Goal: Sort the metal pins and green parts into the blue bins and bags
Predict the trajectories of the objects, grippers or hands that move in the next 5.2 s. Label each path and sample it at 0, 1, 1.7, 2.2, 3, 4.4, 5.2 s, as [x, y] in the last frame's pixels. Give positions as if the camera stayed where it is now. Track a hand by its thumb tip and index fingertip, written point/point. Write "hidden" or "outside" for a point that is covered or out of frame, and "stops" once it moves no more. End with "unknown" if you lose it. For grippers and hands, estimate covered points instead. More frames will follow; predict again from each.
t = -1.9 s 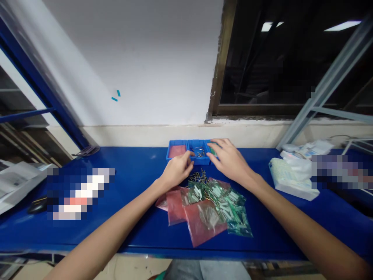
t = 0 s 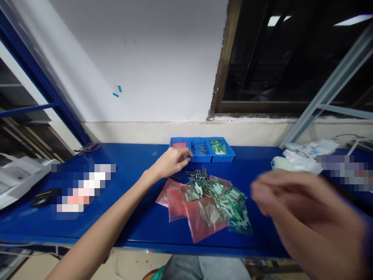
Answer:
left hand: [189, 160]/[193, 158] [189, 168]/[191, 170] [199, 169]/[199, 165] [199, 167]/[199, 167] [200, 166]/[205, 164] [202, 164]/[204, 164] [189, 163]/[190, 160]
right hand: [256, 202]/[254, 189] [205, 168]/[199, 167] [205, 167]/[204, 171] [203, 168]/[203, 174] [203, 167]/[204, 173] [202, 166]/[202, 167] [203, 166]/[201, 168]

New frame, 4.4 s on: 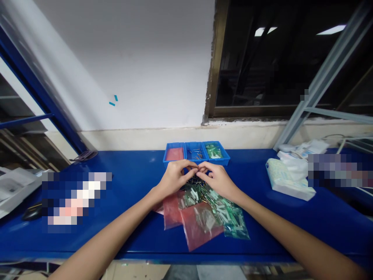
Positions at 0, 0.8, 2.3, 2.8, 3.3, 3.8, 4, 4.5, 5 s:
left hand: [197, 169]/[198, 168] [185, 168]/[186, 165] [192, 171]/[192, 170] [192, 171]/[193, 170] stops

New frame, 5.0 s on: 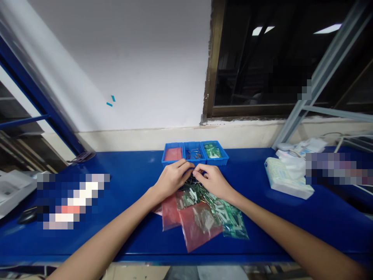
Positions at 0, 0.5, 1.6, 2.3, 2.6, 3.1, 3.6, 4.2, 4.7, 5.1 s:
left hand: [192, 170]/[194, 169] [193, 170]/[194, 166] [190, 177]/[192, 177] [189, 174]/[189, 175] [189, 173]/[190, 174] [191, 171]/[192, 171] [191, 169]/[194, 166] [192, 171]/[193, 170] stops

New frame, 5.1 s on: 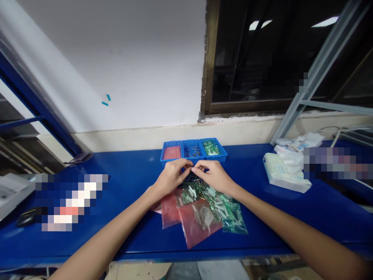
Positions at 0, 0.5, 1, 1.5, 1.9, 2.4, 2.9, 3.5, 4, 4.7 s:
small metal pin: [192, 168] [194, 160] hidden hidden hidden hidden hidden hidden hidden hidden
left hand: [191, 169]/[194, 167] [191, 165]/[193, 161] [183, 162]/[187, 161] [185, 171]/[192, 171] [188, 172]/[191, 172] [189, 174]/[192, 175] [185, 174]/[186, 174] [189, 170]/[188, 171] [191, 171]/[188, 171] [190, 169]/[191, 167]
right hand: [194, 169]/[195, 174] [197, 162]/[195, 165] [200, 163]/[199, 166] [197, 171]/[195, 172] [197, 172]/[195, 175] [197, 172]/[196, 175] [197, 172]/[195, 173] [196, 168]/[196, 172] [196, 168]/[195, 172] [193, 172]/[194, 178]

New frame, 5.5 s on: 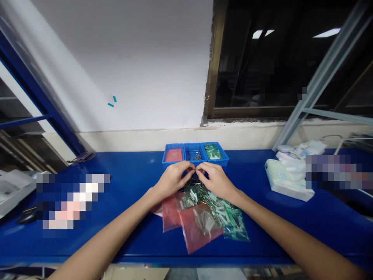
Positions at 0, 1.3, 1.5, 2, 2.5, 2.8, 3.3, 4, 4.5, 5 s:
pink plastic bag of parts: [172, 213] [172, 213] [172, 213] [172, 212] [172, 201] [175, 185] [183, 165] [201, 160] [199, 162] [200, 167]
large pink bag of metal pins: [200, 226] [200, 226] [200, 226] [200, 226] [200, 221] [198, 216] stops
left hand: [193, 172]/[196, 171] [185, 163]/[188, 162] [188, 182]/[186, 178] [178, 209]/[174, 198] [175, 194]/[177, 193] [178, 175]/[179, 173] [183, 157]/[179, 155] [197, 179]/[192, 147] [189, 172]/[199, 164] [194, 165]/[192, 154]
right hand: [198, 170]/[196, 175] [199, 153]/[199, 151] [199, 169]/[196, 171] [187, 207]/[185, 196] [188, 208]/[185, 192] [192, 199]/[187, 183] [194, 182]/[190, 162] [200, 167]/[199, 168] [209, 156]/[204, 163] [201, 165]/[200, 164]

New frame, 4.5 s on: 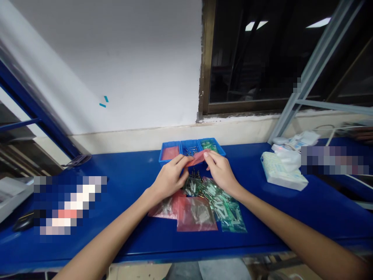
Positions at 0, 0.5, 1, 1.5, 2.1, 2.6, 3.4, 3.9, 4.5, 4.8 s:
pink plastic bag of parts: [196, 159] [197, 163] [192, 167] [191, 163] [172, 149] [171, 152] stops
left hand: [186, 169]/[196, 160] [190, 162]/[188, 151] [189, 160]/[192, 158] [188, 163]/[193, 163] [163, 153]/[165, 147] [168, 155]/[171, 157] [192, 175]/[196, 172] [185, 174]/[191, 175] [187, 172]/[187, 172] [185, 170]/[186, 168]
right hand: [205, 152]/[200, 159] [197, 162]/[197, 161] [200, 158]/[195, 160] [199, 163]/[193, 154] [179, 144]/[174, 140] [174, 156]/[175, 153] [205, 170]/[200, 171] [200, 174]/[196, 175] [199, 174]/[196, 175] [193, 171]/[193, 173]

